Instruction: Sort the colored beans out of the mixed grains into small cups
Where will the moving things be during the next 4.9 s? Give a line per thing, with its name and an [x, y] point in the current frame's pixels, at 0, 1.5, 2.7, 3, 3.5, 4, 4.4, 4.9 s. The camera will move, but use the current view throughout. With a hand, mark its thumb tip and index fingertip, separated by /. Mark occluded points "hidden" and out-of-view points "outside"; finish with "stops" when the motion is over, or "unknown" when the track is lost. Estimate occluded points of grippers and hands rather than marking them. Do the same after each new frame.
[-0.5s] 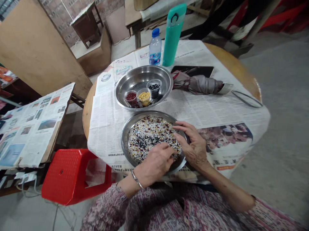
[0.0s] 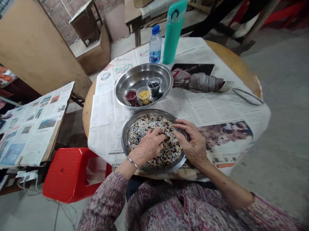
left hand: [161, 143]/[167, 141] [173, 137]/[168, 121] [142, 154]/[145, 153] [138, 156]/[142, 152] [139, 156]/[143, 154] [139, 157]/[143, 155] [140, 157]/[143, 154] [137, 156]/[141, 154]
right hand: [175, 131]/[173, 127] [183, 130]/[174, 126] [152, 141]/[148, 140] [146, 152]/[142, 154] [160, 152]/[156, 156] [148, 142]/[144, 144] [134, 136]/[131, 135] [148, 150]/[143, 146]

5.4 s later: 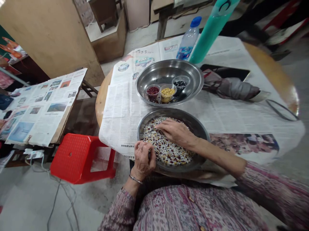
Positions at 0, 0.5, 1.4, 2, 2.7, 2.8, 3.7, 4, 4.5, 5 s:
right hand: [160, 129]/[154, 130] [170, 144]/[166, 142] [171, 136]/[167, 130] [158, 140]/[154, 142] [170, 134]/[163, 134] [172, 125]/[166, 124] [174, 136]/[170, 134] [165, 136]/[161, 138] [171, 158]/[163, 161] [171, 155]/[164, 157]

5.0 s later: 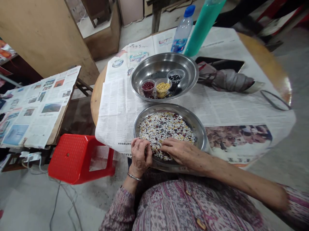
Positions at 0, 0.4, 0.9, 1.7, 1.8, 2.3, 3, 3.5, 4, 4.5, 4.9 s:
left hand: [148, 146]/[151, 145] [148, 146]/[152, 146] [148, 146]/[152, 146] [147, 146]/[150, 143] [147, 146]/[150, 143] [147, 146]/[151, 143] [161, 141]/[167, 138] [167, 132]/[173, 131] [177, 154]/[184, 152] [170, 130]/[175, 132] [160, 142]/[165, 143]
right hand: [167, 150]/[161, 153] [167, 144]/[160, 145] [172, 124]/[167, 127] [174, 127]/[169, 127] [176, 127]/[171, 124] [164, 137]/[159, 140] [186, 134]/[175, 133] [191, 133]/[185, 131] [191, 131]/[188, 132] stops

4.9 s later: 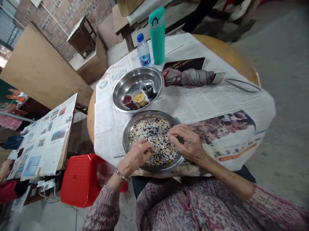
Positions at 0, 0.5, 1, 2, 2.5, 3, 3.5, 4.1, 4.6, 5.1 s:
left hand: [149, 150]/[154, 151] [154, 135]/[157, 133] [146, 136]/[151, 136] [146, 141]/[150, 137] [150, 156]/[154, 157] [150, 146]/[149, 138] [154, 134]/[158, 133] [156, 149]/[159, 148] [146, 137]/[151, 134] [178, 154]/[178, 144]

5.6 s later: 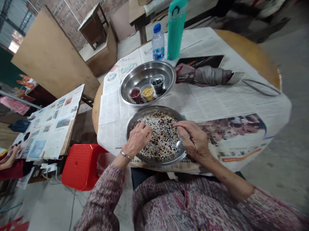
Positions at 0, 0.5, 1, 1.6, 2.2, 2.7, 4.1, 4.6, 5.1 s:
left hand: [151, 132]/[151, 133] [166, 130]/[160, 117] [151, 148]/[142, 134] [157, 126]/[162, 123] [139, 141]/[142, 142] [137, 142]/[137, 138] stops
right hand: [178, 129]/[173, 128] [177, 129]/[173, 129] [177, 130]/[173, 130] [176, 130]/[172, 130] [163, 140]/[160, 130] [138, 139]/[136, 137] [148, 135]/[142, 137] [144, 152]/[143, 151] [151, 137]/[147, 137]

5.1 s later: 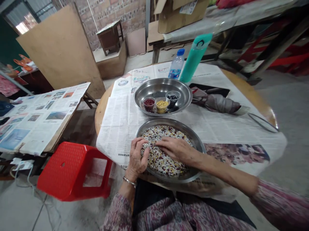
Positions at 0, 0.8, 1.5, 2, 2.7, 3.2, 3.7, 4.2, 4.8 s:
right hand: [160, 147]/[155, 147] [176, 141]/[170, 137] [145, 152]/[142, 148] [164, 170]/[160, 172] [147, 153]/[144, 148] [173, 137]/[167, 134] [164, 140]/[160, 137] [149, 151]/[146, 150] [150, 134]/[149, 131]

